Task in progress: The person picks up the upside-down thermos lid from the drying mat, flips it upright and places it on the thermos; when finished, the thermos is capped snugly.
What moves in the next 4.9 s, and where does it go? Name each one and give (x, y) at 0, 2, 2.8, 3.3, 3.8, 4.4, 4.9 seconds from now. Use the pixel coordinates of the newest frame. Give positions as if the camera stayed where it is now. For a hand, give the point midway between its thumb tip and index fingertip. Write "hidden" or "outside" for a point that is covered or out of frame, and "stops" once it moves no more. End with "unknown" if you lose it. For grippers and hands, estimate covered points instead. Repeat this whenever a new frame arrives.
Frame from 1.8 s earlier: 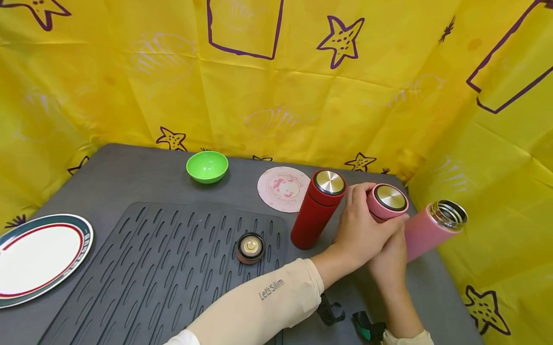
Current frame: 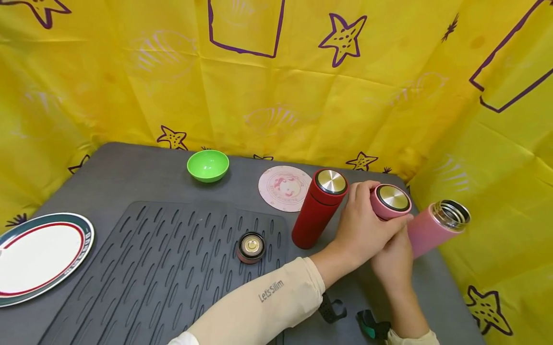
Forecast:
pink thermos lid with steel top: (251, 247) (251, 247) (247, 249) (249, 248) (268, 256) (291, 272) (301, 269)
left hand: (394, 201) (369, 261) (243, 246) (246, 251) (264, 260) (288, 275) (294, 279)
right hand: (378, 223) (374, 244) (298, 273) (294, 274) (286, 268) (288, 275) (298, 274)

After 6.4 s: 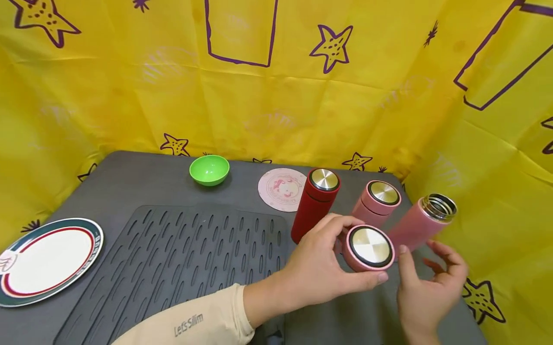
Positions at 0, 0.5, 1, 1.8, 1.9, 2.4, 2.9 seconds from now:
pink thermos lid with steel top: (369, 248) (474, 229) (456, 201) (447, 201) stops
left hand: (375, 256) (479, 232) (462, 201) (452, 199) (448, 199) (443, 201) (452, 199)

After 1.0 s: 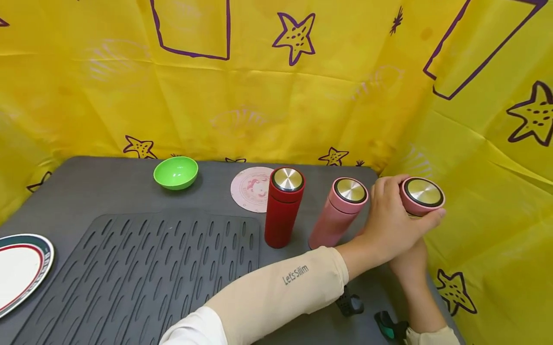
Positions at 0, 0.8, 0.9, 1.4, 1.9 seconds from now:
left hand: (428, 196) (419, 194) (415, 194) (411, 196) (419, 195)

